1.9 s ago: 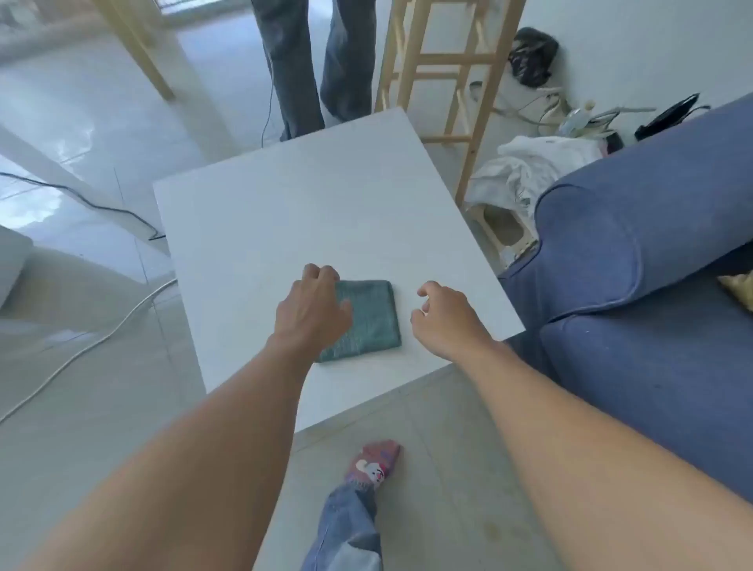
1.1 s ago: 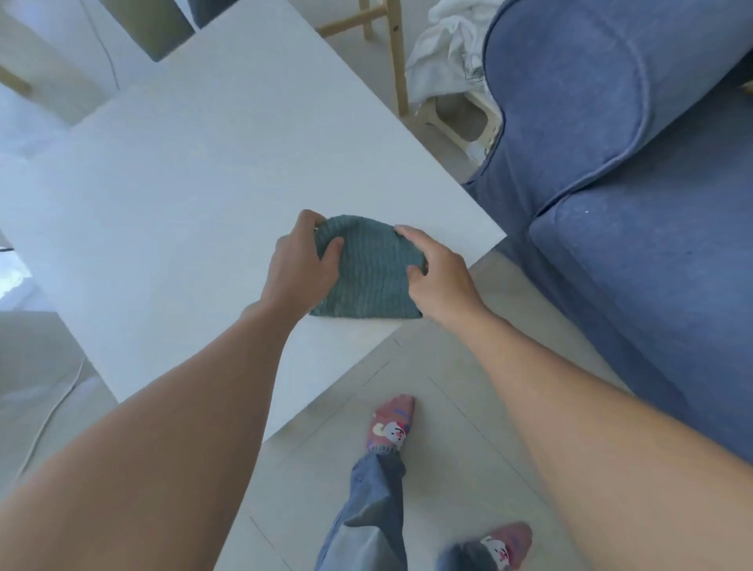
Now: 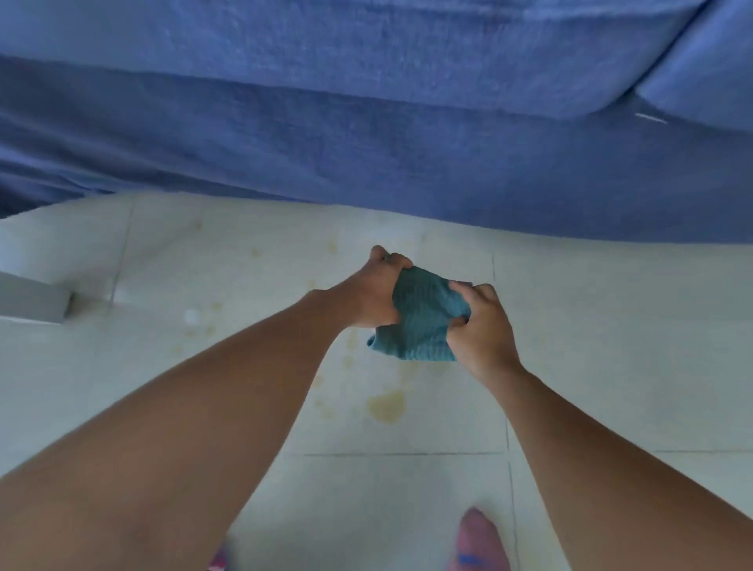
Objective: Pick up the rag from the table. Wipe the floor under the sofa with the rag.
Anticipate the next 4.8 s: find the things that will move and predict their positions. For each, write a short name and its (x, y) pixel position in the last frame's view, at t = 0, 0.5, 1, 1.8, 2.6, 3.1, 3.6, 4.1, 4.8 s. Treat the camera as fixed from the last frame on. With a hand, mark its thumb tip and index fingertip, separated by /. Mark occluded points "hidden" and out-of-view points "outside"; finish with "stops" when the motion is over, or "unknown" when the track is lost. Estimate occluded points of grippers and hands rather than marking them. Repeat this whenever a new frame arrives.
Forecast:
teal rag: (424, 316) (467, 298) (462, 295) (502, 323) (477, 269) (422, 269) (382, 253) (448, 344) (480, 390)
left hand: (391, 313)/(409, 266) (433, 282)/(446, 256) (332, 308)/(381, 243) (319, 301)/(383, 235) (305, 306)/(350, 232) (305, 307)/(345, 236) (283, 329)/(318, 248) (258, 336)/(327, 254) (261, 333)/(329, 252)
right hand: (462, 322)/(449, 282) (505, 310)/(505, 277) (448, 293)/(467, 258) (484, 318)/(519, 303) (458, 265)/(490, 241) (404, 270)/(425, 236) (361, 248)/(381, 214) (426, 343)/(458, 319) (461, 382)/(499, 367)

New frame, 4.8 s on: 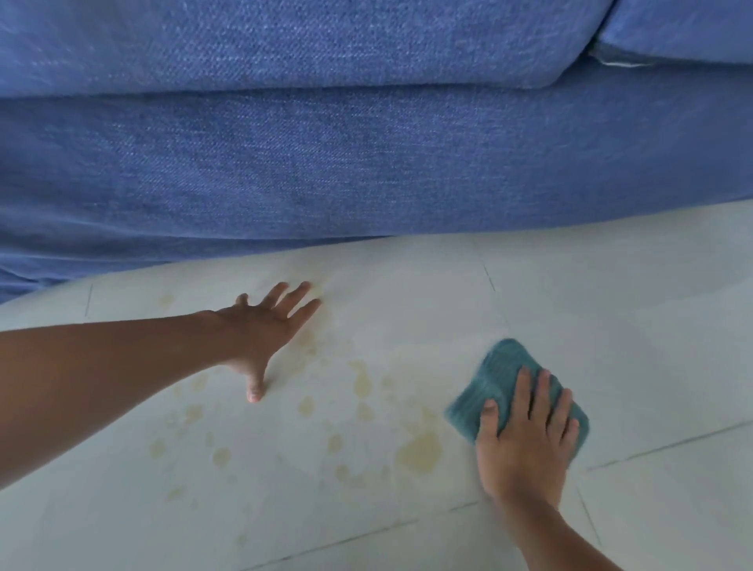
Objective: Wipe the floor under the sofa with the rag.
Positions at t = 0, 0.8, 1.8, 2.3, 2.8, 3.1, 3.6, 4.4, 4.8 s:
teal rag: (515, 407) (473, 428) (347, 432) (374, 375) (411, 345) (395, 368) (330, 337) (271, 403) (336, 405)
left hand: (254, 401)/(315, 294) (252, 407)/(315, 298) (253, 398)/(319, 291) (253, 389)/(316, 289) (262, 381)/(320, 292) (236, 386)/(281, 282) (223, 396)/(263, 293) (196, 422)/(220, 323) (184, 424)/(221, 328)
right hand: (494, 403)/(527, 377) (446, 426)/(487, 391) (317, 447)/(336, 385) (352, 383)/(368, 331) (389, 353)/(415, 314) (372, 374)/(403, 339) (306, 347)/(326, 302) (246, 422)/(270, 368) (309, 421)/(344, 376)

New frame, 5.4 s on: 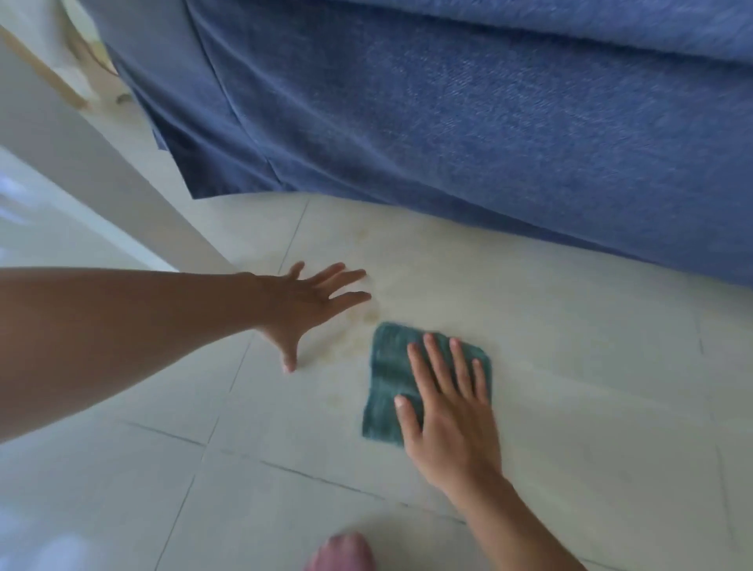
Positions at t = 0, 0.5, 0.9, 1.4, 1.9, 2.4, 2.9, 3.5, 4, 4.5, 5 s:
teal rag: (424, 386) (420, 356) (381, 342) (424, 297) (389, 360) (452, 314) (443, 304) (386, 276) (388, 289) (408, 324) (485, 345)
left hand: (286, 372)/(365, 287) (277, 365)/(337, 271) (276, 368)/(316, 257) (279, 366)/(314, 256) (277, 368)/(314, 257) (276, 367)/(313, 255) (277, 371)/(314, 255) (275, 370)/(310, 253) (275, 373)/(312, 257) (276, 375)/(313, 256) (301, 378)/(319, 255)
right hand: (401, 398)/(419, 347) (401, 369)/(422, 325) (361, 355)/(381, 308) (407, 310)/(436, 277) (359, 345)/(375, 300) (442, 300)/(473, 282) (418, 298)/(450, 272) (358, 272)/(378, 238) (361, 291)/(377, 250) (383, 320)/(400, 279) (466, 340)/(490, 307)

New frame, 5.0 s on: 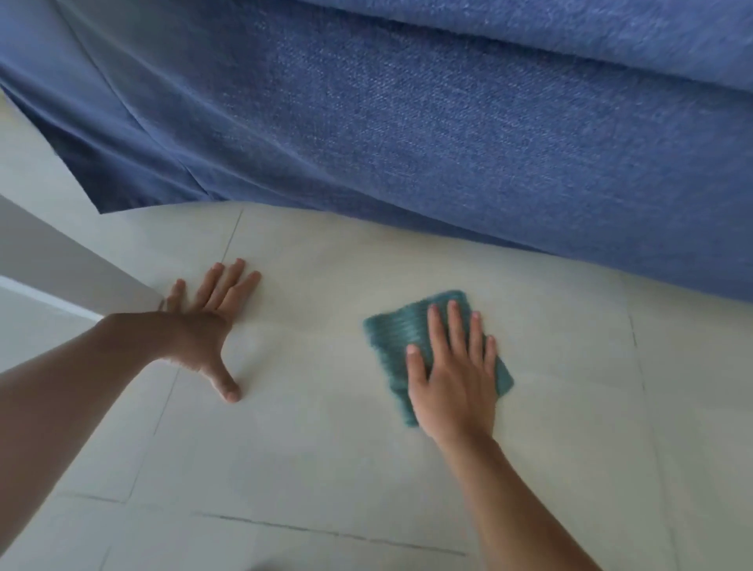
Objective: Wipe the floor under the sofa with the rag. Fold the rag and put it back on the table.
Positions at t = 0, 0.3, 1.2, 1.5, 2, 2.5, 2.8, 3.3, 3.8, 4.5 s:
teal rag: (437, 356) (287, 456) (502, 429) (424, 290) (317, 283) (306, 400) (397, 407) (414, 406) (409, 402) (401, 332)
left hand: (239, 411)/(255, 271) (285, 346)/(260, 274) (276, 332)/(253, 277) (259, 319)/(244, 273) (228, 304)/(222, 261) (227, 305)/(232, 274) (263, 329)/(258, 294) (412, 364)/(438, 334) (414, 347)/(414, 346) (370, 350)/(379, 340)
right hand: (417, 352)/(440, 315) (254, 473)/(268, 400) (481, 405)/(527, 392) (402, 279)/(425, 245) (289, 282)/(307, 243) (275, 399)/(295, 346) (368, 407)/(382, 353) (448, 405)/(466, 380) (460, 385)/(460, 389) (445, 360)/(434, 345)

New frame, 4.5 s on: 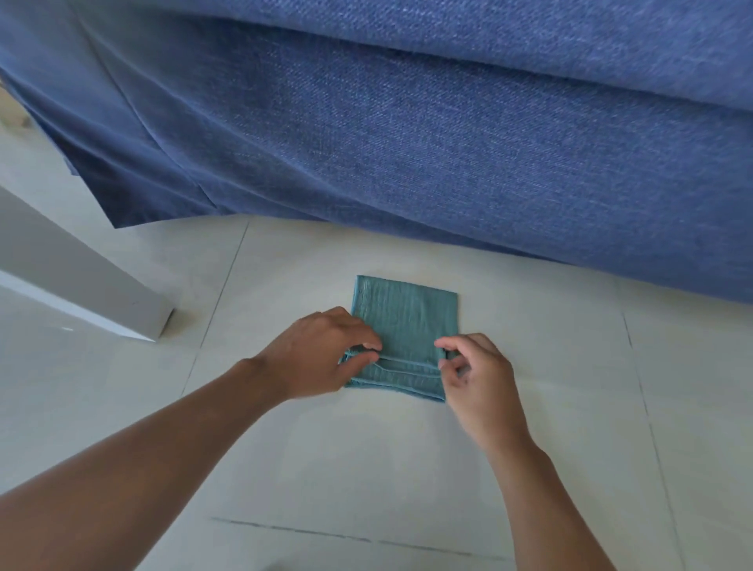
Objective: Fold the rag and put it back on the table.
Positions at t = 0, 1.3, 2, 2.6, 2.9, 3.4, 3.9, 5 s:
teal rag: (402, 337) (403, 341) (402, 350) (398, 354) (400, 354) (392, 333) (248, 238) hidden
left hand: (373, 354)/(381, 345) (368, 379)/(368, 380) (345, 384)/(368, 385) (375, 349)/(384, 315) (373, 340)/(385, 305) (359, 336)/(374, 275) (187, 221)/(184, 105) unknown
right hand: (445, 363)/(435, 348) (433, 381)/(433, 372) (447, 398)/(445, 388) (427, 333)/(427, 310) (445, 333)/(452, 312) (427, 327)/(427, 291) (284, 237)/(263, 187) unknown

